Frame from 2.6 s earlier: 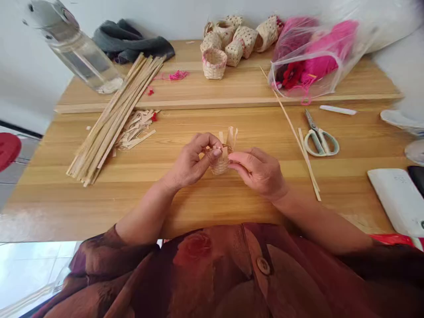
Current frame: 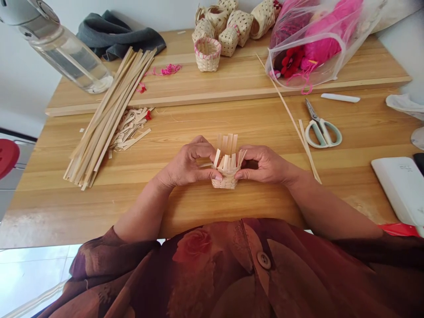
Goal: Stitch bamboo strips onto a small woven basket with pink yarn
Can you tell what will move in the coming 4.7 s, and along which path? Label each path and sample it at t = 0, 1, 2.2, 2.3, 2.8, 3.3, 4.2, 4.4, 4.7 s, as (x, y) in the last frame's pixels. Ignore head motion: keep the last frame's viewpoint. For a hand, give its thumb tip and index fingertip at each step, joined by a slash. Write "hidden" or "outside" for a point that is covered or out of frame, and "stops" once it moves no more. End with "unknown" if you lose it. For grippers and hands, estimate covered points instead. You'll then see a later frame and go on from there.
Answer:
small unfinished woven bamboo basket: (226, 170) (230, 160) (227, 161) (226, 161) (232, 168) (231, 163) stops
left hand: (227, 181)/(219, 170) (217, 156)/(223, 135) (216, 156)/(225, 158) (217, 158)/(225, 159) (225, 172)/(219, 168) (229, 163)/(223, 159) (231, 150)/(215, 151) (229, 153)/(218, 150) (221, 142)/(220, 151)
right hand: (235, 177)/(242, 172) (238, 162)/(238, 159) (236, 164)/(239, 162) (236, 165)/(238, 163) (235, 165)/(243, 164) (236, 160)/(242, 161) (236, 154)/(247, 159) stops

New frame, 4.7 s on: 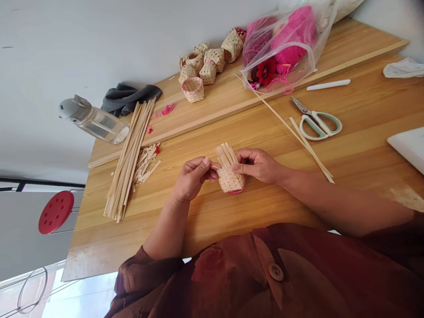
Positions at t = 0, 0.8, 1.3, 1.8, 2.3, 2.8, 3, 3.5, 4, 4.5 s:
small unfinished woven bamboo basket: (230, 174) (229, 176) (231, 168) (232, 167) (232, 166) (234, 168) (238, 170) stops
left hand: (213, 161)/(217, 168) (228, 181)/(210, 173) (225, 169)/(226, 154) (225, 166)/(225, 153) (225, 165)/(225, 155) (229, 169)/(228, 158) (234, 172)/(235, 160) (232, 174)/(239, 159) (231, 174)/(241, 159) (230, 174)/(242, 164)
right hand: (230, 169)/(242, 170) (229, 176)/(242, 173) (230, 164)/(241, 168) (231, 163)/(242, 166) (231, 163)/(241, 166) (232, 162)/(238, 165) (235, 159)/(248, 166) (237, 159)/(251, 166) (238, 158)/(234, 155) (239, 156)/(239, 158)

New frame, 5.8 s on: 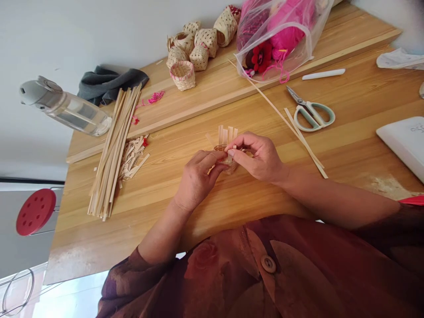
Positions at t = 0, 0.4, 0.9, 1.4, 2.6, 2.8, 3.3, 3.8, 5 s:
small unfinished woven bamboo basket: (228, 159) (227, 160) (218, 159) (216, 163) (222, 171) (222, 170) (224, 171) (223, 169) (218, 170)
left hand: (227, 165)/(227, 158) (227, 165)/(227, 164) (217, 165)/(213, 169) (217, 166)/(212, 163) (219, 166)/(209, 163) (217, 166)/(214, 163) (225, 177)/(212, 164) (221, 165)/(214, 156) (216, 160)/(209, 162)
right hand: (230, 152)/(228, 152) (230, 155)/(225, 155) (230, 161)/(217, 154) (231, 153)/(223, 151) (226, 162)/(232, 166) (227, 160)/(232, 164) (227, 164)/(231, 167) (227, 165)/(233, 169) (224, 180)/(233, 179)

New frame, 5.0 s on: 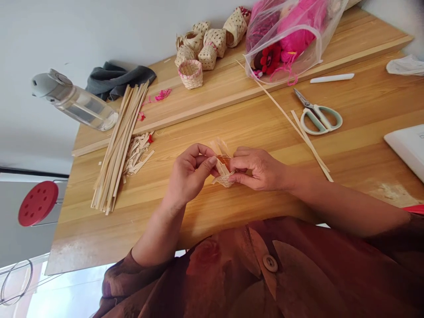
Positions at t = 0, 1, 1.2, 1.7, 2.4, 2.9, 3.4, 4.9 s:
small unfinished woven bamboo basket: (223, 169) (222, 170) (223, 169) (226, 163) (227, 162) (228, 160) (226, 159) (229, 172)
left hand: (222, 158)/(215, 160) (225, 162)/(219, 165) (226, 164)/(222, 161) (226, 166)/(231, 161) (231, 171)/(228, 170) (229, 170)/(229, 167) (224, 165)/(220, 172) (230, 167)/(226, 172)
right hand: (229, 179)/(238, 179) (229, 179)/(237, 181) (228, 179)/(235, 182) (231, 171)/(237, 172) (230, 173)/(236, 171) (229, 174)/(236, 169) (230, 177)/(228, 165) (233, 172)/(235, 175)

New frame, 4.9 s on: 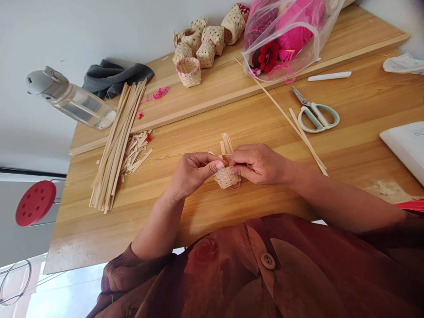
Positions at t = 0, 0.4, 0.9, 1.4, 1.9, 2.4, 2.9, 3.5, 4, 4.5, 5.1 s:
small unfinished woven bamboo basket: (227, 170) (228, 169) (226, 163) (223, 166) (228, 164) (224, 160) (223, 159) (219, 158) (220, 160) stops
left hand: (227, 164)/(224, 170) (234, 173)/(223, 171) (225, 166)/(223, 165) (219, 176)/(222, 163) (231, 181)/(227, 175) (224, 181)/(227, 163) (225, 169)/(224, 169) (203, 150)/(205, 148) (213, 153)/(216, 152) (214, 157)/(211, 154) (212, 154)/(214, 153)
right hand: (230, 170)/(233, 172) (230, 170)/(234, 173) (231, 167)/(231, 168) (231, 168)/(227, 169) (226, 179)/(231, 167) (227, 170)/(230, 171) (228, 170)/(231, 168) (229, 170)/(231, 167) (228, 172)/(232, 170) (225, 176)/(223, 167) (226, 170)/(228, 173)

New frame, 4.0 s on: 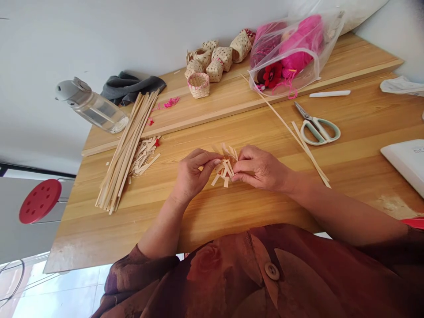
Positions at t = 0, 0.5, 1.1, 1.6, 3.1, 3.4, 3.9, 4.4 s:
left hand: (219, 160)/(222, 159) (219, 164)/(217, 161) (217, 161)/(219, 160) (216, 159)/(217, 157) (222, 172)/(223, 174) (222, 173)/(223, 174) (225, 173)/(225, 170) (229, 175)/(224, 171)
right hand: (232, 179)/(236, 177) (230, 183)/(228, 174) (230, 178)/(233, 181) (231, 175)/(229, 173) (235, 170)/(230, 151) (235, 171)/(241, 168) (234, 175)/(238, 169) (231, 177)/(238, 172)

